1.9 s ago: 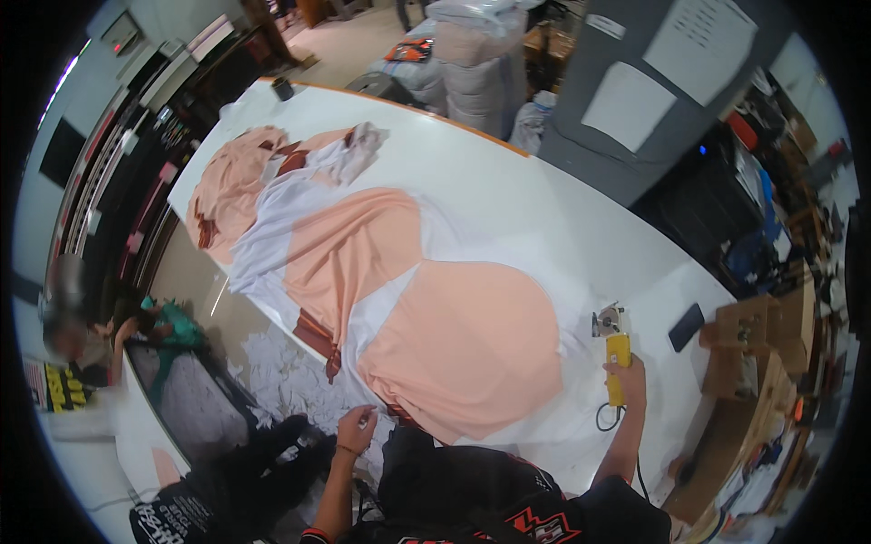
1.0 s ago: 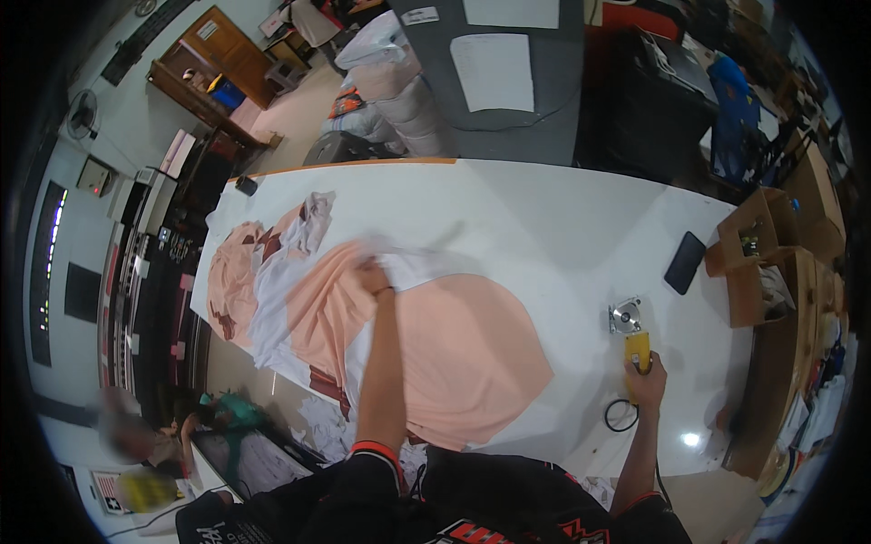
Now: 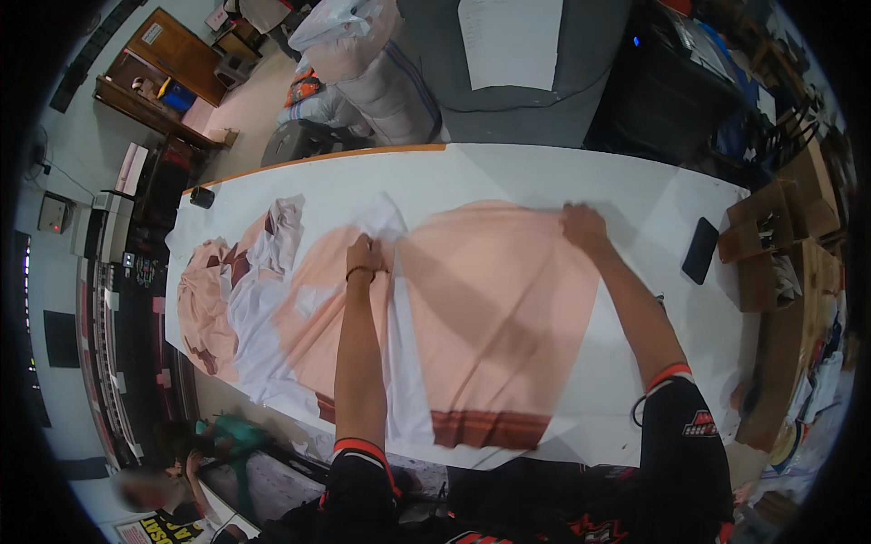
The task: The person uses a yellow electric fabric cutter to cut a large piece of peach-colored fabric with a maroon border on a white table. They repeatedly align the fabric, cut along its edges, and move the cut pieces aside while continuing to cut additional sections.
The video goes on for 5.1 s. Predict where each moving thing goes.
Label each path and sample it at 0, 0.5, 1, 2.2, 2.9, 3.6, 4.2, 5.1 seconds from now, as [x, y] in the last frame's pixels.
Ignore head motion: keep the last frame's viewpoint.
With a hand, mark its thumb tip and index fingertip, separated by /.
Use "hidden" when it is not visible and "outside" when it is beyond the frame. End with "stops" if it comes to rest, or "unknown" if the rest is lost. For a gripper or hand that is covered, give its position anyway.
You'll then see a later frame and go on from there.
yellow electric fabric cutter: [660, 354] [660, 354] [660, 354] [607, 419] [536, 468] [540, 449] [546, 432] [513, 366]
peach fabric panel with maroon border: [493, 320] [526, 259] [541, 280] [538, 287] stops
peach and maroon fabric panel with white margins: [320, 313] [360, 291] [374, 305] [389, 320] stops
left hand: [377, 240]/[372, 247] [389, 339]/[364, 318] [378, 402]/[338, 366] [427, 432]/[381, 391] [417, 409]/[389, 379] stops
right hand: [563, 221]/[567, 213] [540, 334]/[565, 299] [566, 381]/[593, 344] [602, 418]/[615, 413] [530, 478]/[559, 463] [536, 460]/[562, 445] [548, 448]/[570, 422] [523, 383]/[543, 352]

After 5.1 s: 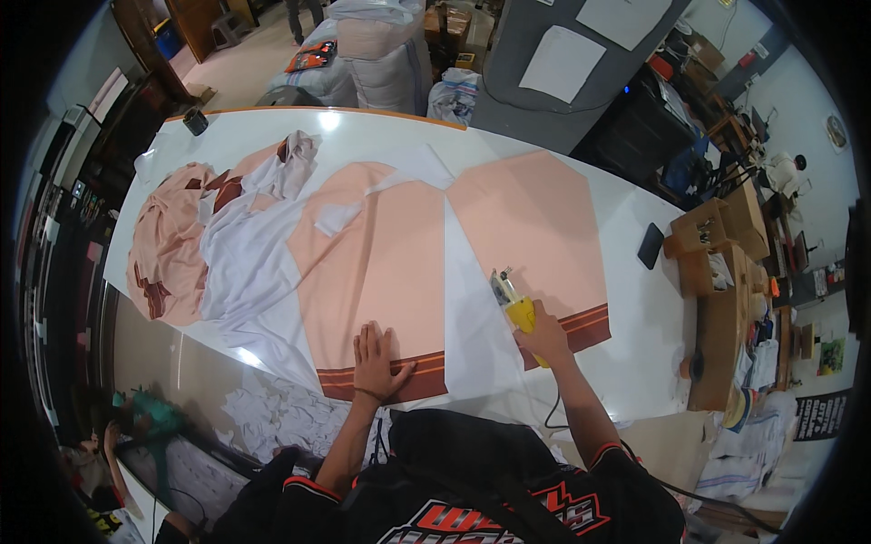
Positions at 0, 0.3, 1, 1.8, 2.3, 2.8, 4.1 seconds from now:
yellow electric fabric cutter: [517, 309] [503, 276] [469, 208] [511, 253] [582, 338] [591, 349] [398, 316]
peach and maroon fabric panel with white margins: [374, 279] [374, 279] [374, 279] [374, 279] [325, 232] [327, 230] [314, 242]
left hand: [413, 364]/[387, 330] [414, 366]/[388, 330] [415, 367]/[390, 332] [406, 360]/[381, 327] [314, 281]/[286, 259] [366, 258]/[358, 233] [340, 269]/[326, 245]
right hand: [518, 331]/[534, 306] [506, 303]/[522, 277] [476, 240]/[493, 211] [511, 275]/[516, 268] [570, 353]/[575, 340] [580, 361]/[585, 350] [417, 335]/[438, 314]

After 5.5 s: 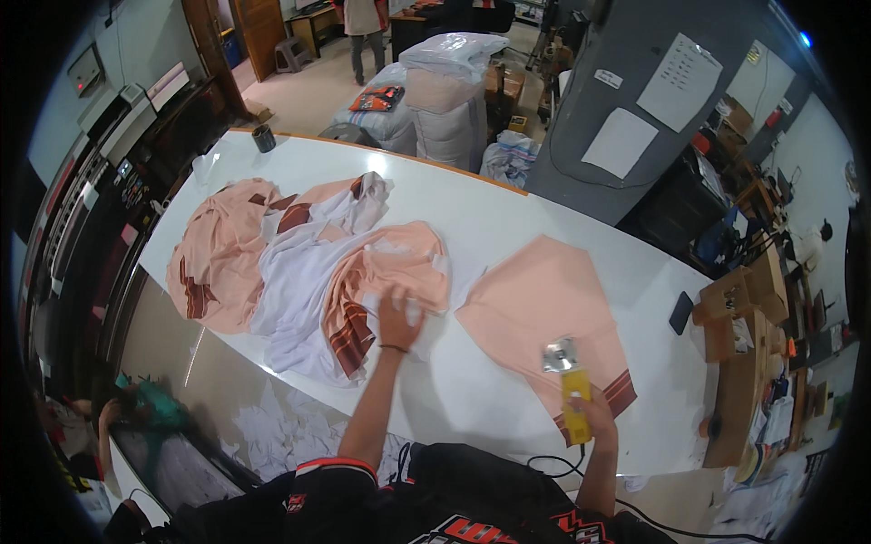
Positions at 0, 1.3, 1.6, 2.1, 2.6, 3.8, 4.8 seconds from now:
yellow electric fabric cutter: [573, 385] [635, 387] [642, 362] [691, 376] [691, 376] [691, 376] [671, 396]
peach and maroon fabric panel with white margins: [374, 279] [359, 280] [362, 287] [445, 359] [469, 383] [479, 312] [488, 328]
left hand: [428, 313]/[415, 290] [356, 290]/[340, 281] [427, 336]/[416, 329] [514, 470]/[509, 463] [301, 274]/[312, 260] [418, 445]/[424, 435] [483, 438]/[493, 403]
right hand: [572, 399]/[572, 391] [632, 389]/[630, 396] [642, 370]/[653, 372] [504, 384]/[501, 364] [612, 361]/[611, 352] [609, 386]/[612, 374] [610, 403]/[616, 403]

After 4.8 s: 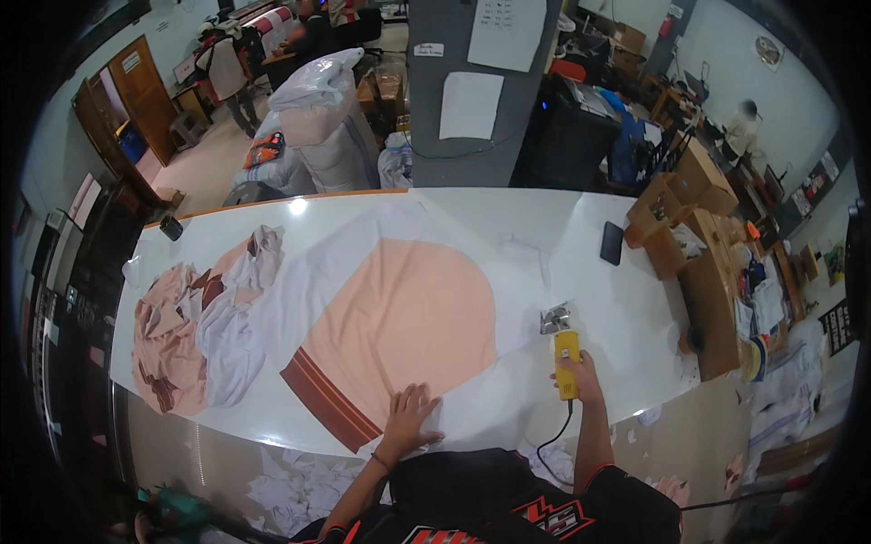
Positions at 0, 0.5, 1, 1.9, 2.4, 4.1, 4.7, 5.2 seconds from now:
yellow electric fabric cutter: [565, 351] [552, 387] [517, 392] [505, 360] [510, 327] [480, 238] [434, 225] [401, 225]
left hand: [443, 435]/[438, 399] [436, 438]/[435, 424] [444, 436]/[444, 426] [444, 435]/[445, 427] [446, 434]/[445, 428] [448, 437]/[443, 437] stops
right hand: [561, 359]/[571, 355] [544, 418]/[565, 405] [522, 428]/[544, 399] [515, 392]/[536, 370] [521, 358]/[540, 335] [511, 274]/[501, 243] [472, 255]/[456, 228] [435, 250]/[425, 225]

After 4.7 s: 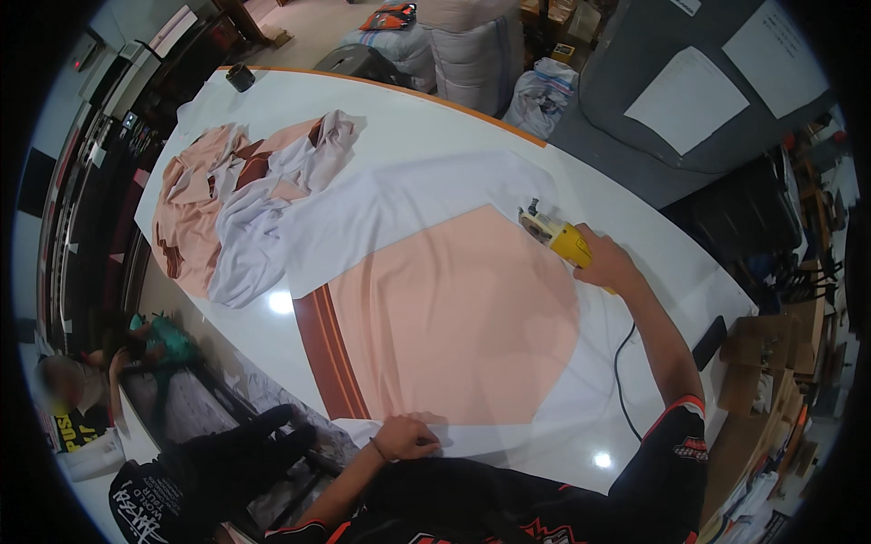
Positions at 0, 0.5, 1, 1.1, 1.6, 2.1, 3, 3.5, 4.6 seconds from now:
yellow electric fabric cutter: [563, 241] [524, 212] [593, 309] [616, 365] [612, 466] [640, 454] [650, 453] stops
peach and maroon fabric panel with white margins: [442, 324] [442, 324] [442, 324] [442, 324] [452, 321] [458, 304] [495, 306] [562, 343] [562, 267]
left hand: [436, 447]/[433, 441] [437, 448]/[437, 444] [438, 442]/[438, 436] [439, 440]/[439, 434] [545, 427]/[563, 404] [462, 107]/[458, 102] [357, 360]/[351, 353] [410, 363]/[410, 342] [288, 81]/[313, 25]
right hand: [580, 276]/[579, 230] [541, 245]/[546, 204] [587, 344]/[601, 322] [603, 390]/[613, 376] [601, 472]/[600, 468] [630, 451]/[635, 453] [602, 373]/[609, 370] [518, 439]/[536, 439] [745, 396]/[772, 365]

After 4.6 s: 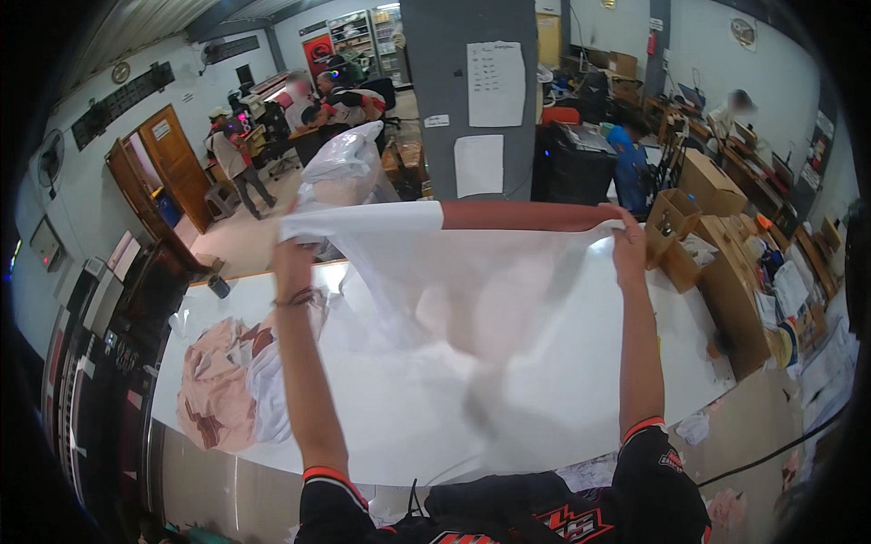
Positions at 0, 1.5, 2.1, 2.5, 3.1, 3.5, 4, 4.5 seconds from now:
yellow electric fabric cutter: [653, 355] [653, 355] [651, 354] [616, 390] [601, 455] [590, 456] [587, 443] [582, 430]
peach and maroon fabric panel with white margins: [470, 286] [477, 328] [476, 329] [476, 329] [475, 350] stops
left hand: [308, 235]/[307, 213] [393, 441]/[363, 432] [413, 433]/[389, 417] [400, 441]/[379, 424] [358, 462]/[339, 455] stops
right hand: [614, 239]/[603, 211] [609, 372]/[628, 355] [647, 366]/[652, 365] [610, 417]/[625, 401] [597, 479]/[610, 466] [585, 477]/[605, 460] [584, 463]/[603, 446] [579, 452]/[598, 439]

